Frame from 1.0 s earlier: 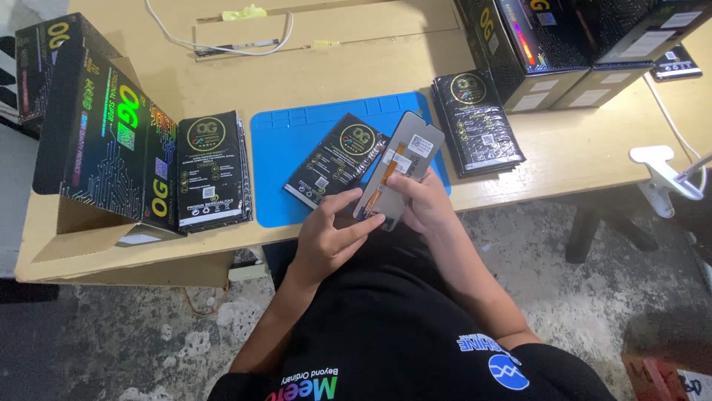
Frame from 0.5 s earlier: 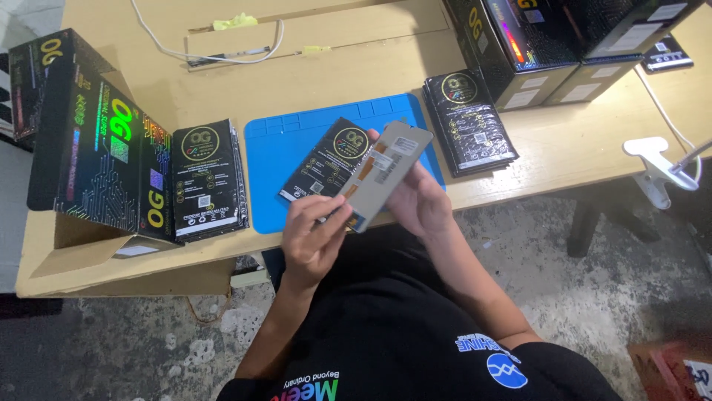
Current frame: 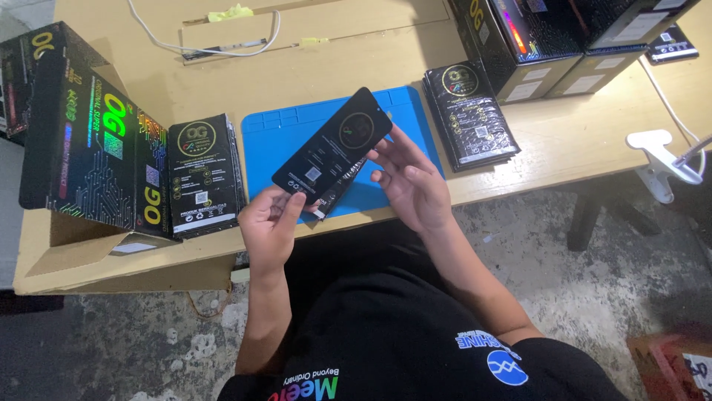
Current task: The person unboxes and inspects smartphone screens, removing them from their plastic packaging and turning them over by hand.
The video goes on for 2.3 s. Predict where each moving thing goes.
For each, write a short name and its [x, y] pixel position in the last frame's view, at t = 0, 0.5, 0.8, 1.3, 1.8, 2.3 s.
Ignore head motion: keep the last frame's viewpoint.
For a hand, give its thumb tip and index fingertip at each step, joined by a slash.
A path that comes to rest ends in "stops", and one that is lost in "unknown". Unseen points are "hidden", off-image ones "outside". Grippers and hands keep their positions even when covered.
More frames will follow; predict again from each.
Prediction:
smartphone screen with black printed front and silver back: [333, 150] [330, 151] [329, 149] [330, 150] [375, 171] [386, 162]
left hand: [299, 196]/[302, 193] [298, 198]/[294, 190] [300, 198]/[287, 176] [301, 199]/[285, 176] [332, 212]/[322, 187] [309, 189]/[327, 166]
right hand: [404, 172]/[390, 126] [403, 177]/[391, 130] [406, 188]/[388, 136] [393, 189]/[379, 155] [373, 208]/[363, 173] [381, 189]/[368, 181]

